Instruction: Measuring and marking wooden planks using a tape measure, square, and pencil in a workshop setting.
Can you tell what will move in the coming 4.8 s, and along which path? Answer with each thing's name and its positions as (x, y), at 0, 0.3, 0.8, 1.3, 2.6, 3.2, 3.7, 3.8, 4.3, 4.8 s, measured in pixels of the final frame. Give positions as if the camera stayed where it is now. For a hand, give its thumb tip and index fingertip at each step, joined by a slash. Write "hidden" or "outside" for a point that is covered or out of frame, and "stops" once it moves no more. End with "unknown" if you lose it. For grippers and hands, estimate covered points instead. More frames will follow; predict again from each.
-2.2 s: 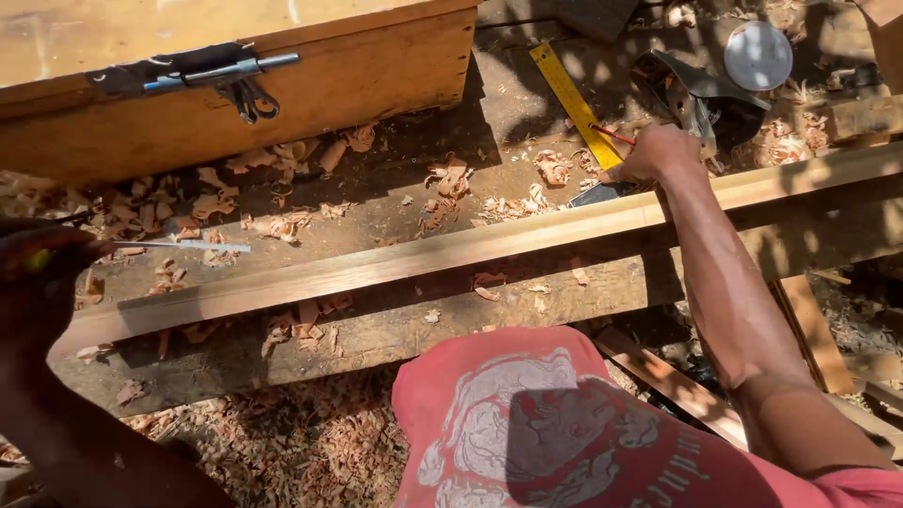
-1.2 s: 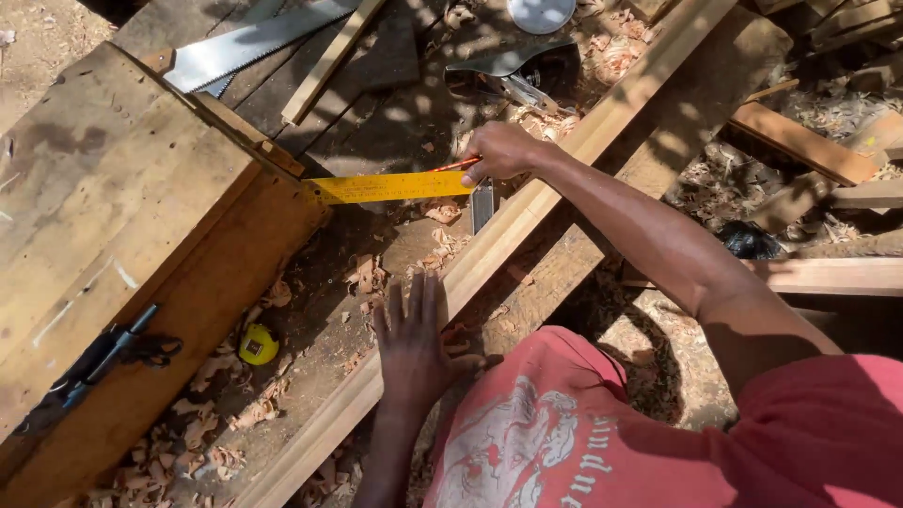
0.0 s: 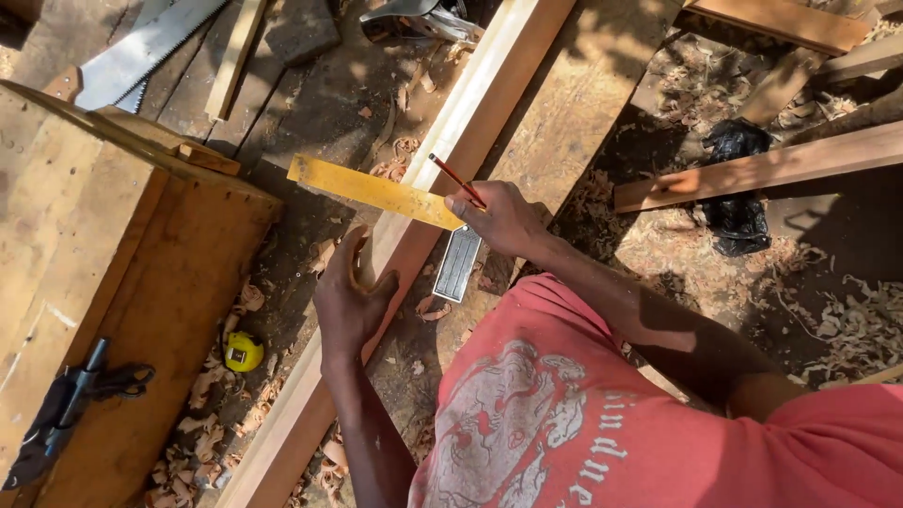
long pale wooden plank: (437, 176) (434, 193) (439, 185) (430, 190) (430, 190) (430, 190) (430, 190) (430, 190) (429, 214) (406, 217)
yellow-bladed try square: (388, 196) (391, 187) (377, 162) (376, 168) (376, 166) (374, 165) (375, 165) (379, 167) (425, 118) (394, 176)
red pencil: (457, 181) (467, 173) (461, 173) (530, 148) (512, 171) (525, 165) (518, 177) (536, 158) (535, 169) (489, 199)
left hand: (397, 277)/(366, 228) (389, 287)/(401, 239) (459, 258)/(449, 202) (453, 263)/(446, 203) (449, 258)/(445, 201) (446, 262)/(441, 204) (453, 263)/(442, 204) (453, 262)/(443, 205) (422, 288)/(380, 277) (397, 265)/(354, 238)
right hand: (449, 195)/(458, 216) (453, 194)/(471, 217) (453, 180)/(470, 216) (496, 129)/(482, 133) (469, 173)/(463, 164) (483, 179)/(477, 176) (486, 184)/(486, 192) (503, 162)/(497, 184) (505, 181)/(490, 182) (474, 215)/(469, 216)

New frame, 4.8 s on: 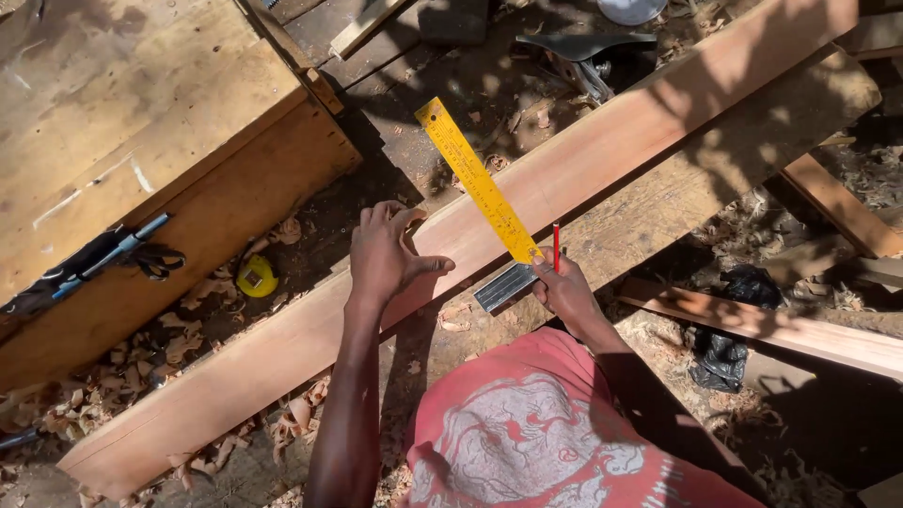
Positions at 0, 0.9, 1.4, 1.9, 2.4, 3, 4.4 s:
long pale wooden plank: (480, 230) (480, 219) (480, 219) (480, 219) (480, 219) (480, 219) (463, 222)
yellow-bladed try square: (481, 186) (485, 177) (491, 173) (482, 175) (479, 175) (478, 174) (426, 123)
red pencil: (556, 248) (568, 238) (578, 207) (557, 209) (552, 214) (551, 217) hidden
left hand: (453, 269)/(422, 225) (490, 291)/(507, 220) (491, 288)/(510, 210) (494, 286)/(507, 209) (495, 284)/(511, 209) (498, 281)/(511, 205) (375, 217)/(367, 238)
right hand: (537, 257)/(528, 254) (555, 239)/(544, 254) (539, 182)/(540, 176) (519, 182)/(518, 173) (511, 190)/(511, 179) (511, 192)/(507, 181) (766, 349)/(784, 379)

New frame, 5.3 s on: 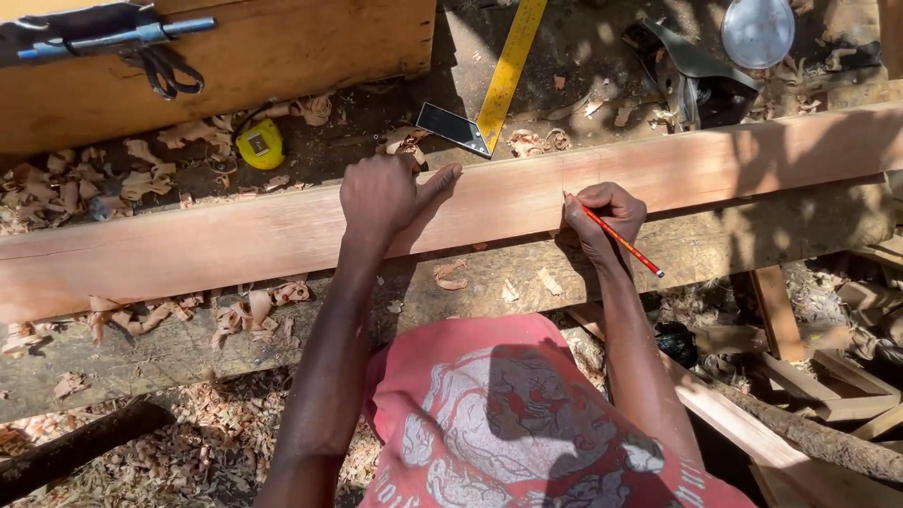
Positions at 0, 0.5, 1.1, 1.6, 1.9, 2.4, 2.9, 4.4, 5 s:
long pale wooden plank: (494, 200) (583, 199) stops
yellow-bladed try square: (509, 68) (511, 62) (565, 133) (536, 217) (555, 243) (551, 229) stops
red pencil: (615, 236) (646, 254) (694, 302) (617, 296) (621, 282) (603, 291) (610, 294) (631, 247) (620, 256)
left hand: (453, 169)/(403, 191) (447, 150)/(459, 100) (447, 122)/(459, 92) (512, 150)/(535, 114) (527, 254)/(571, 180) (548, 208)/(564, 163) (520, 254)/(571, 165) (518, 250)/(563, 169) (537, 249)/(565, 168)
right hand: (566, 195)/(581, 203) (593, 210)/(608, 224) (710, 230)/(697, 212) (559, 260)/(569, 253) (572, 245)/(577, 241) (577, 236)/(579, 240) (578, 240)/(584, 243) (628, 211)/(619, 206) (593, 228)/(590, 223)

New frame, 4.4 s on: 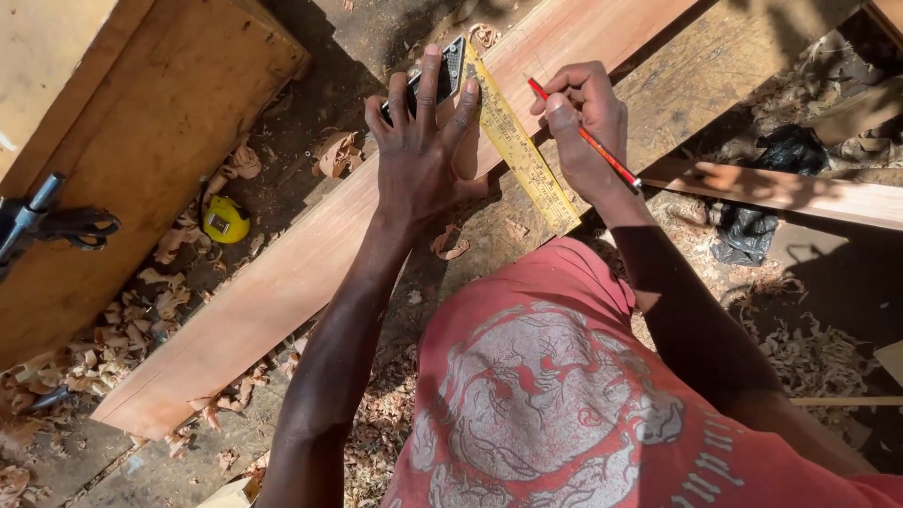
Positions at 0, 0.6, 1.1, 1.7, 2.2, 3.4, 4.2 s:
long pale wooden plank: (459, 134) (459, 134) (459, 134) (444, 147) (456, 199) (479, 181) (479, 181)
yellow tape measure: (224, 220) (224, 220) (224, 220) (224, 220) (224, 220) (303, 230) (398, 306)
yellow-bladed try square: (518, 143) (519, 140) (498, 117) outside stops
red pencil: (584, 134) (583, 147) (569, 184) outside (569, 82) (512, 152) (462, 241)
left hand: (489, 189)/(472, 84) (505, 180)/(471, 84) (404, 106)/(392, 68) (408, 206)/(356, 185) (441, 253)/(387, 230) (318, 236)/(271, 179) (429, 301)/(407, 247)
right hand: (553, 98)/(551, 91) (535, 134)/(533, 127) (532, 181)/(544, 147) outside (518, 64)/(518, 70) (445, 154)/(451, 114) (414, 276)/(416, 259)

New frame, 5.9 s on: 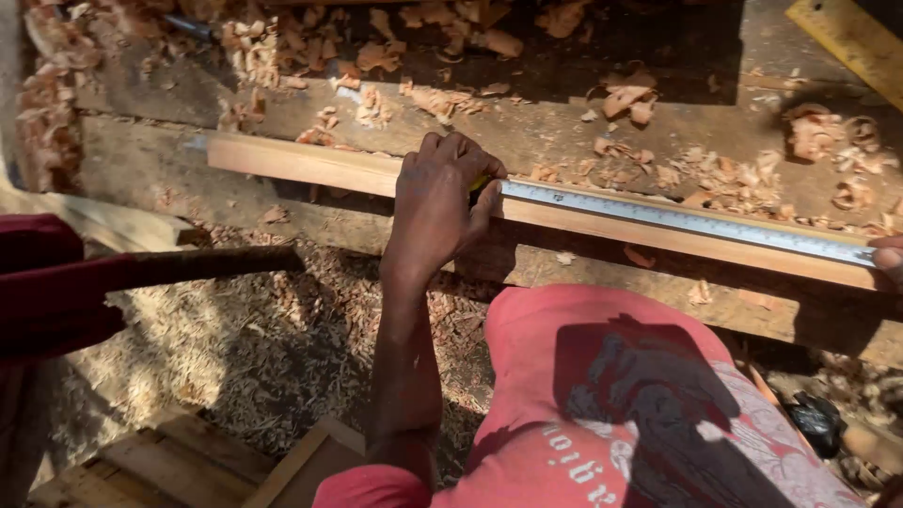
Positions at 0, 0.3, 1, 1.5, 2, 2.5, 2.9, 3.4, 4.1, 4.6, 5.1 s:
yellow tape measure: (477, 185) (283, 171) (184, 157) (220, 137) (238, 134) (235, 137) (234, 136) (228, 127) (232, 128) (224, 127) (218, 130)
red pencil: hidden (893, 225) (897, 217) (730, 209) (552, 201) (360, 192) (358, 202) (361, 201) (359, 204) (354, 197) (359, 204)
left hand: (486, 186)/(487, 174) (315, 182)/(307, 165) (232, 166)/(229, 156) (241, 152)/(241, 141) (245, 146)/(251, 130) (250, 146)/(244, 141) (246, 149)/(239, 143) (244, 148)/(237, 140) (246, 149)/(243, 138) (242, 148)/(236, 141) (240, 151)/(231, 147)
right hand: (867, 251)/(862, 246) (854, 249)/(846, 255) (863, 247)/(872, 264) outside (688, 188)/(678, 123) (309, 178)/(316, 173) (304, 178)/(326, 188) (318, 176)/(330, 183) (315, 176)/(330, 186) (306, 175)/(325, 184) (313, 176)/(333, 190)

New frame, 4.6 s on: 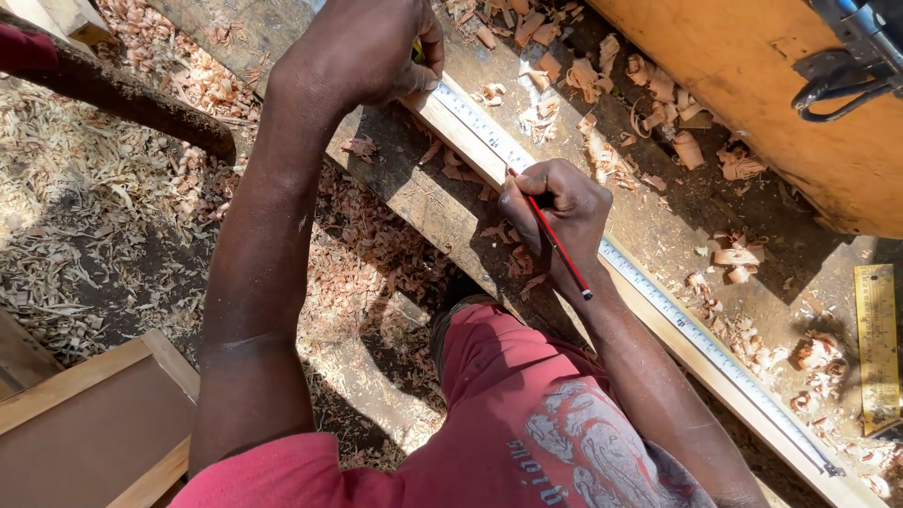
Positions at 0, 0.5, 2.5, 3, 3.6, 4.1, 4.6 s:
long pale wooden plank: (727, 388) (727, 388) (727, 388) (727, 388) (727, 388) (727, 388) (746, 392)
yellow tape measure: (416, 51) (414, 51) (496, 112) (609, 172) (595, 140) hidden hidden
yellow-bladed try square: (878, 349) (878, 349) (878, 349) (878, 349) (878, 349) (871, 227) (504, 184)
red pencil: (549, 233) (542, 239) outside outside outside outside (641, 94)
left hand: (420, 85)/(424, 76) (420, 89)/(420, 82) (415, 82)/(419, 76) (617, 207)/(615, 200) (606, 143)/(612, 145) (628, 124)/(639, 134) (614, 296)/(634, 301)
right hand: (509, 179)/(521, 199) (507, 180)/(522, 208) (844, 459)/(854, 455) outside unknown

